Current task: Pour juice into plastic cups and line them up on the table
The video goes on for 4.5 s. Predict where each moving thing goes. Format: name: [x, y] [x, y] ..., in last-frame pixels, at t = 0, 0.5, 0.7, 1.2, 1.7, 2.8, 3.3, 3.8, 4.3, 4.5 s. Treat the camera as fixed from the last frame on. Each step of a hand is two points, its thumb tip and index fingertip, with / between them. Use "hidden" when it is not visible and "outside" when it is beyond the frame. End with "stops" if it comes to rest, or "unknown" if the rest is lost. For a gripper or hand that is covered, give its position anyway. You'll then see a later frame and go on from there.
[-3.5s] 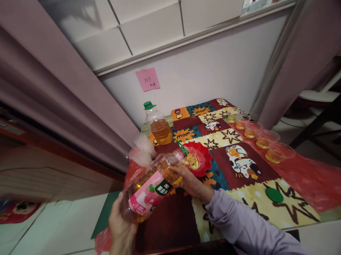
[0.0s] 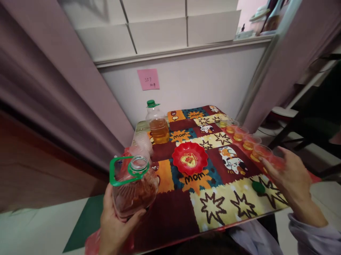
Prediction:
open juice bottle with pink label: [134, 188] [135, 193] [137, 196] [142, 193] [143, 192] [147, 182] [150, 176] [151, 188] stops
clear plastic cup: hidden hidden hidden [145, 142] [146, 136] [189, 154] stops
left hand: [143, 202]/[113, 180] [141, 208]/[111, 184] [144, 211]/[112, 185] [147, 213]/[117, 185] [149, 211]/[117, 184] [153, 201]/[124, 174] [157, 191]/[128, 170] [117, 198]/[115, 191] [115, 204]/[130, 190] [118, 201]/[128, 192]
right hand: [262, 155]/[271, 145] [149, 160]/[145, 155] [141, 151]/[138, 146] [140, 156]/[141, 159] [146, 141]/[146, 142] [188, 166]/[186, 162] [161, 195]/[154, 160] [168, 184]/[160, 160] [173, 176]/[166, 157] [174, 175]/[166, 157]

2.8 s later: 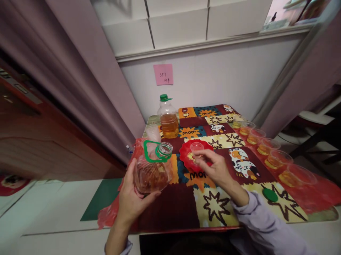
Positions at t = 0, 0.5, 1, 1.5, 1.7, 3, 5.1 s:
left hand: [158, 188]/[134, 160] [162, 179]/[137, 156] [127, 179]/[126, 174] [124, 185]/[138, 175] [127, 183]/[136, 177] [129, 175]/[132, 173] [131, 167]/[138, 164]
right hand: [194, 161]/[192, 156] [165, 182]/[161, 151] [173, 175]/[168, 152] [179, 168]/[173, 150] [179, 167]/[174, 150] [182, 158]/[173, 151] unknown

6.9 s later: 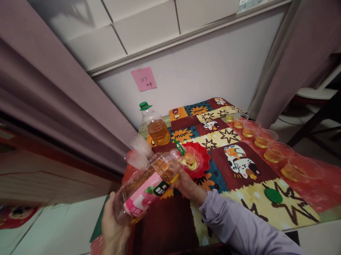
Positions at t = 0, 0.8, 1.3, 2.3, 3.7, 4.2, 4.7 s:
open juice bottle with pink label: [148, 188] [149, 187] [146, 192] [128, 195] hidden hidden [130, 199]
clear plastic cup: [189, 155] [189, 155] [189, 155] [186, 156] [217, 115] [217, 113] [214, 118]
left hand: [117, 190]/[126, 185] [119, 195]/[124, 191] [112, 202]/[120, 194] [132, 213]/[112, 191] unknown
right hand: [176, 165]/[165, 163] [172, 171]/[168, 158] [158, 197]/[160, 165] [185, 160]/[185, 148] [215, 118]/[217, 107] [217, 118]/[218, 109] [211, 116]/[214, 108]

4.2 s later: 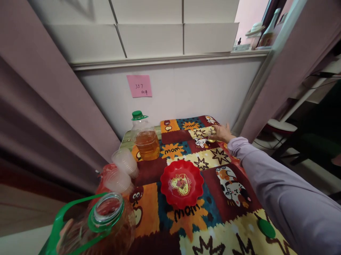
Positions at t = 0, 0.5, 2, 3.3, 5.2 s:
open juice bottle with pink label: hidden [100, 247] [105, 242] [103, 242] [126, 231]
clear plastic cup: hidden hidden [126, 160] [172, 167] [183, 178]
right hand: [209, 137]/[211, 128] [205, 135]/[207, 127] [128, 163]/[129, 162] [176, 169]/[177, 173] [147, 253]/[145, 201]

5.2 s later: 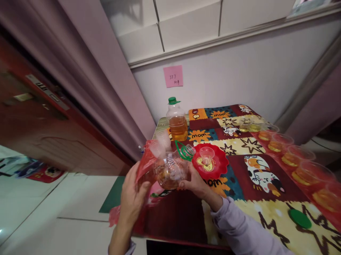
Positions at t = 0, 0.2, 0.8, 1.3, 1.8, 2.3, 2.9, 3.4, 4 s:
left hand: [147, 181]/[141, 165] [122, 182]/[134, 177] [134, 180]/[143, 175] [133, 177]/[140, 175] [134, 175]/[141, 173] [136, 175]/[140, 173] [136, 174]/[142, 172] [137, 171]/[145, 168] [138, 169]/[145, 167]
right hand: [178, 186]/[176, 162] [181, 184]/[176, 161] [185, 178]/[181, 155] [189, 171]/[183, 153] [189, 167]/[184, 153] [190, 165]/[184, 154] [191, 164]/[184, 154] [194, 163]/[184, 156] [193, 162]/[185, 154]

